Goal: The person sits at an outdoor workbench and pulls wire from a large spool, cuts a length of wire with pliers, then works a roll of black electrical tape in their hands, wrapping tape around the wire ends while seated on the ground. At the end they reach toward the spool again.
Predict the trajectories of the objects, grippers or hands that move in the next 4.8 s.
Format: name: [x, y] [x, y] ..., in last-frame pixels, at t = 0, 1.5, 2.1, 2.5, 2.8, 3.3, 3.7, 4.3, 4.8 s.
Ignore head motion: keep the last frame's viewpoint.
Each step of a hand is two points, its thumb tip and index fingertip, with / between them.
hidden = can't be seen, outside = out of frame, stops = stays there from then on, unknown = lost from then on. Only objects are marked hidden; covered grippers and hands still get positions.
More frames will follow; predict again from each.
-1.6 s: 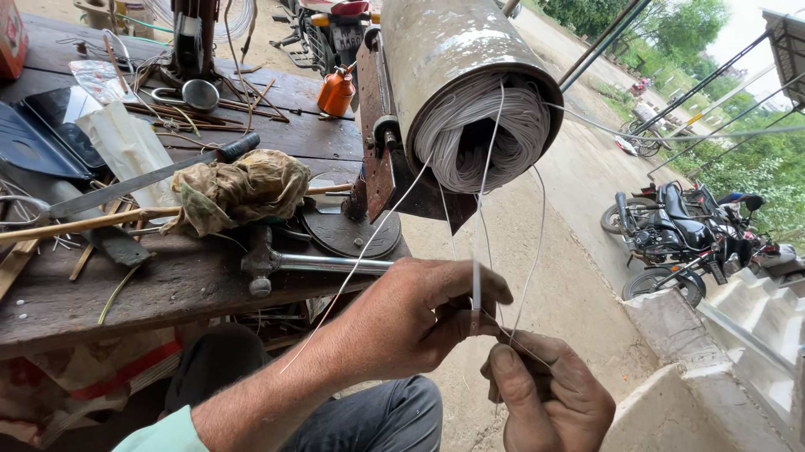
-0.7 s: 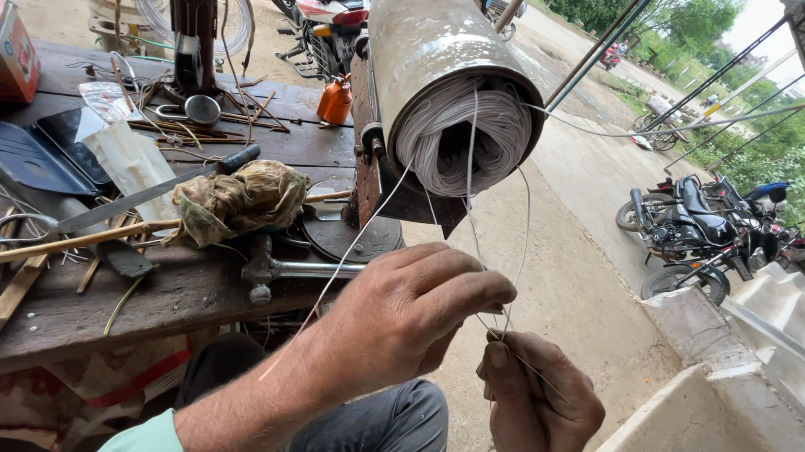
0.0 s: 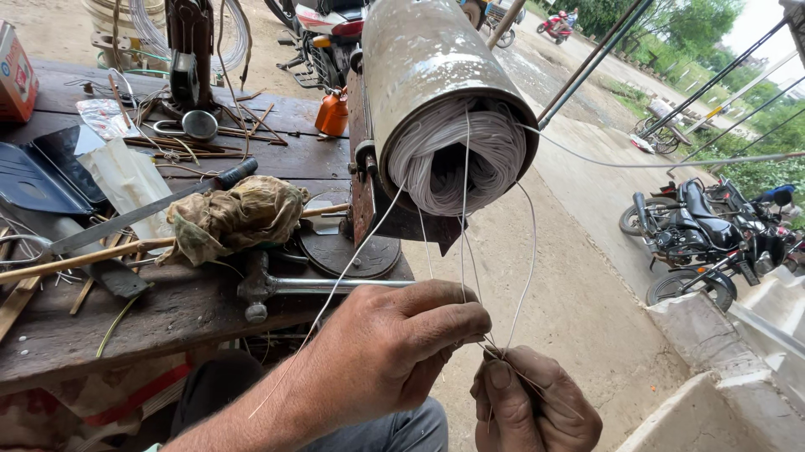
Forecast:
white wire leads with copper ends: [484, 314] [491, 297] [493, 296] [476, 287] [478, 284] [475, 281] [468, 282] [450, 284] [444, 287]
left hand: [458, 339]/[486, 324] [489, 363]/[518, 351] [488, 362]/[527, 342] [485, 354]/[524, 335] [501, 354]/[541, 340] [492, 356]/[533, 335] [477, 349]/[517, 325] [458, 345]/[486, 319] [447, 349]/[480, 325]
right hand: [502, 368]/[498, 355] [545, 356]/[522, 362] [520, 363]/[540, 346] [543, 378]/[555, 352] [532, 355]/[517, 347] [532, 365]/[566, 350] [511, 355]/[535, 350] [488, 357]/[508, 345] [485, 370]/[508, 358]

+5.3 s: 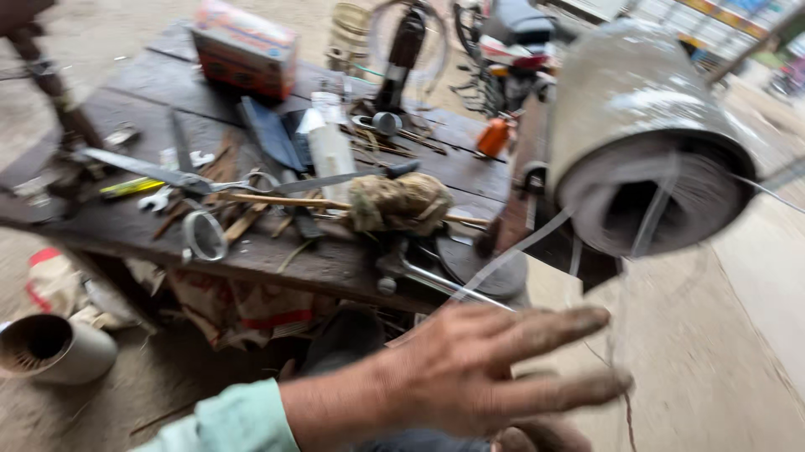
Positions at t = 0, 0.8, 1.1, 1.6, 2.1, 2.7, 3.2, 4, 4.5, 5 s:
white wire leads with copper ends: [614, 333] [614, 333] [614, 333] [614, 333] [614, 333] [614, 333] [550, 349] [548, 341] [549, 348] [552, 354]
crumpled brown rag: [400, 203] [400, 203] [379, 188] [338, 159] stops
dark-handled pliers: hidden hidden hidden [406, 240] [422, 205] [532, 430] outside [555, 451] [559, 450] outside
left hand: [553, 409]/[588, 382] [189, 175]/[187, 169] [341, 229]/[337, 192] [368, 239]/[377, 223] [376, 211]/[373, 183] [526, 378]/[544, 382] [556, 358]/[598, 385] [557, 365]/[582, 367] [560, 370]/[584, 369] [571, 384]/[582, 387]
right hand: [555, 407]/[537, 430] [398, 307]/[413, 285] [411, 194]/[405, 188] [404, 242]/[414, 229] [424, 218]/[444, 224] [537, 424]/[508, 402] outside outside/[622, 450] outside outside

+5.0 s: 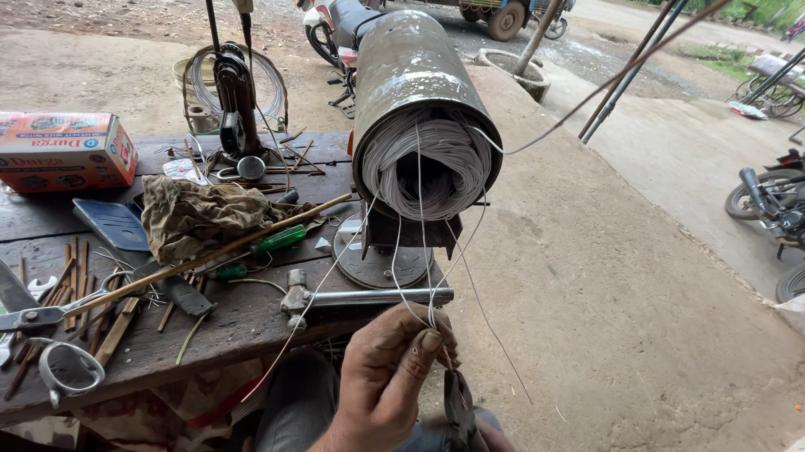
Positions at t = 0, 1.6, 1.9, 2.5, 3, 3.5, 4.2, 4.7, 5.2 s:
white wire leads with copper ends: [430, 316] [408, 319] [396, 317] [396, 317] [406, 322] [400, 317] [388, 314] [386, 325] [390, 312]
dark-handled pliers: [460, 412] [430, 423] [460, 395] [442, 409] [437, 436] [464, 401] [423, 445] [425, 385] [403, 357]
left hand: [437, 339]/[450, 335] [412, 339]/[425, 335] [402, 337]/[411, 330] [402, 341]/[414, 338] [411, 342]/[419, 348] [412, 338]/[407, 340] [392, 342]/[400, 336] [361, 381]/[372, 366] [358, 370]/[367, 366]
right hand: [447, 440]/[437, 431] outside/[408, 416] [446, 421]/[496, 394] [428, 435]/[473, 373] outside/[444, 423] [453, 425]/[496, 411] outside [427, 422]/[418, 383] [419, 389]/[412, 351]

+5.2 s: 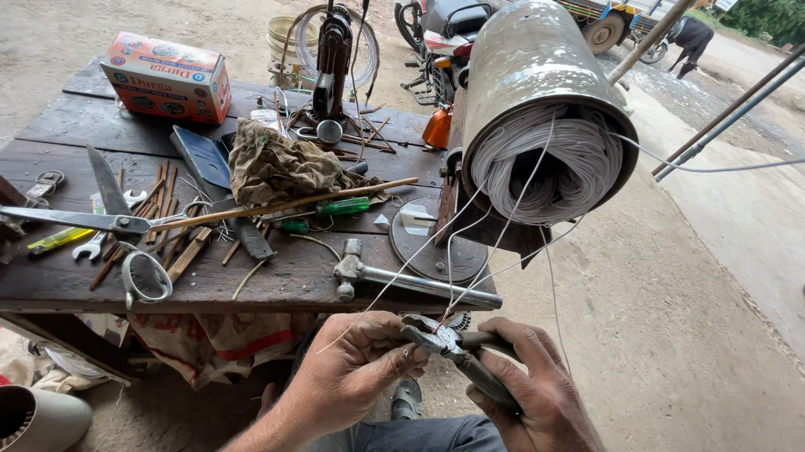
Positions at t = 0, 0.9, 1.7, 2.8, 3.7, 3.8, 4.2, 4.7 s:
white wire leads with copper ends: [453, 305] [466, 320] [470, 297] [484, 311] [595, 314] [597, 314] [584, 289] [562, 278]
dark-handled pliers: [460, 353] [480, 358] [465, 398] [388, 241] stops
left hand: [418, 354]/[425, 353] [430, 361]/[444, 339] [353, 256]/[343, 234] [477, 408]/[452, 358] [560, 374]/[569, 304] [566, 366]/[570, 303] [543, 304]/[571, 273] [528, 291]/[547, 268]
right hand: [469, 389]/[472, 350] [480, 385]/[474, 353] [449, 398]/[442, 385] [497, 317]/[482, 292] [621, 322]/[614, 296] [626, 321]/[618, 294] [611, 315]/[610, 279] [567, 300]/[577, 273]

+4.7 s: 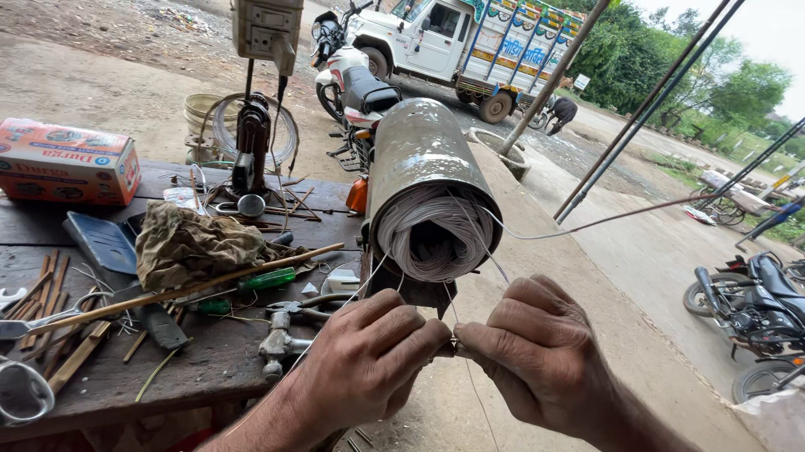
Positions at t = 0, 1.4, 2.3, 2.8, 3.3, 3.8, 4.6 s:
white wire leads with copper ends: [455, 336] [486, 373] stops
yellow tape roll: hidden hidden hidden [556, 326] outside outside outside
left hand: [431, 352]/[441, 329] [94, 349]/[91, 328] outside outside outside outside outside
right hand: [460, 356]/[461, 332] [470, 249]/[459, 248] [475, 182]/[466, 182] [574, 300]/[559, 306] [499, 447]/[500, 440] outside outside

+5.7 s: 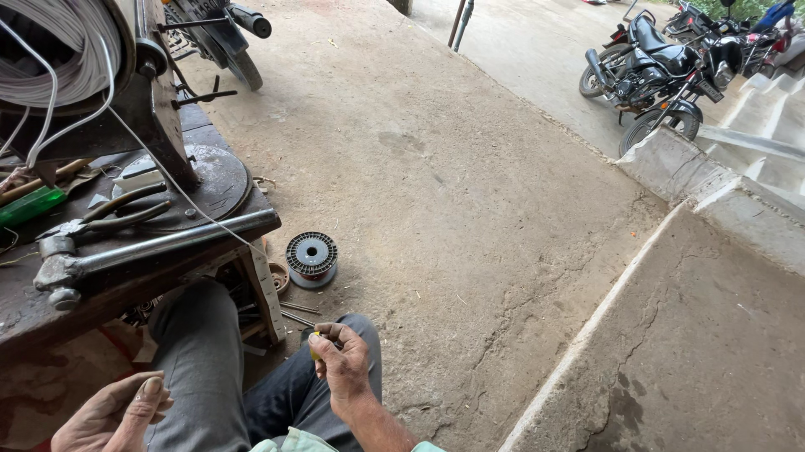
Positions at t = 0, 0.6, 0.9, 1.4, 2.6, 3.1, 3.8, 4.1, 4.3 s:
yellow tape roll: [316, 347] [283, 369] [270, 393] hidden outside [88, 418] outside outside outside
left hand: [149, 375]/[150, 376] [95, 436]/[99, 420] [98, 450]/[100, 436] outside outside [83, 434]/[70, 403] outside outside outside
right hand: [314, 337]/[316, 330] [296, 352]/[273, 349] [257, 358]/[254, 375] [214, 315]/[225, 328] outside [79, 371]/[65, 353] outside outside outside

